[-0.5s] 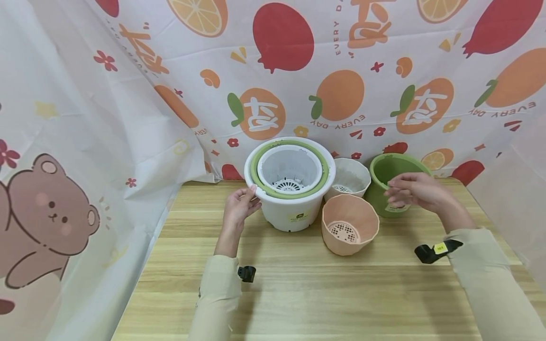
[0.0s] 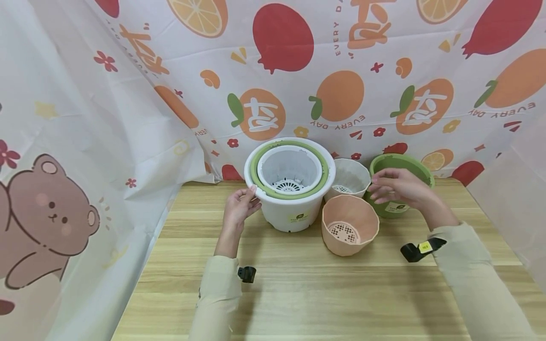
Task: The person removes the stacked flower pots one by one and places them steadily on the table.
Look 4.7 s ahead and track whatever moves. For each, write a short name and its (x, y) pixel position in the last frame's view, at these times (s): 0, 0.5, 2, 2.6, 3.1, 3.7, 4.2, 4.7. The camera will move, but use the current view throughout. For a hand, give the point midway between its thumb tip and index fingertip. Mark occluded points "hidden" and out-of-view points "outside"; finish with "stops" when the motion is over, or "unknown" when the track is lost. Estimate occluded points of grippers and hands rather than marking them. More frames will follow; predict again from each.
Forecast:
right hand: (358, 181) (340, 179) (315, 169) (312, 169) stops

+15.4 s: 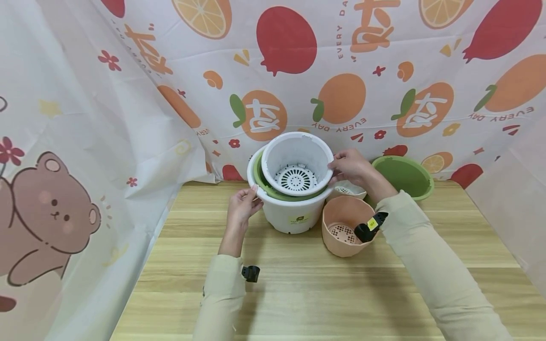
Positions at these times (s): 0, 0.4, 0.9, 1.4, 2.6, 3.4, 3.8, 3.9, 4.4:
medium white flower pot: (297, 166) (297, 164) (299, 161) (301, 158) (316, 146) (340, 145) (357, 146) (361, 147) (377, 154)
right hand: (314, 166) (315, 163) (317, 160) (320, 156) (341, 144) (368, 142) (385, 145) (389, 146) (408, 154)

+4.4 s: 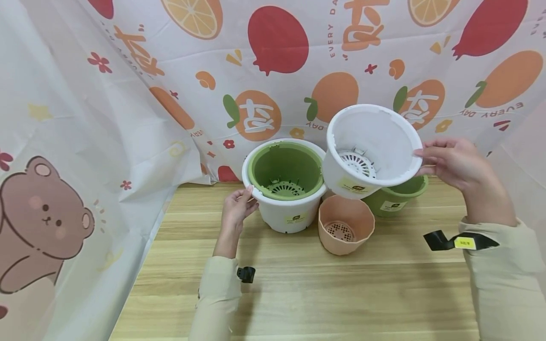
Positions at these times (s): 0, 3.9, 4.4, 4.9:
medium white flower pot: (370, 152) hidden (411, 231) (408, 229)

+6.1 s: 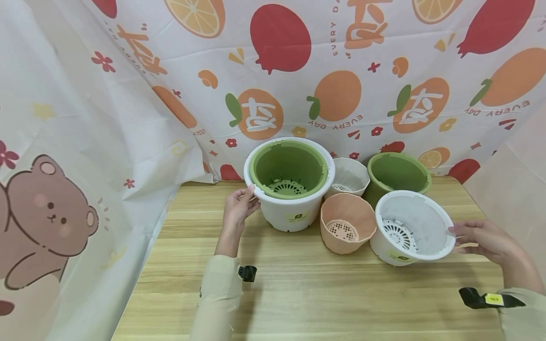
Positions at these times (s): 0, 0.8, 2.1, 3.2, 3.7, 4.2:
right hand: (434, 232) (435, 222) (391, 201) (338, 193) (323, 190) (312, 187)

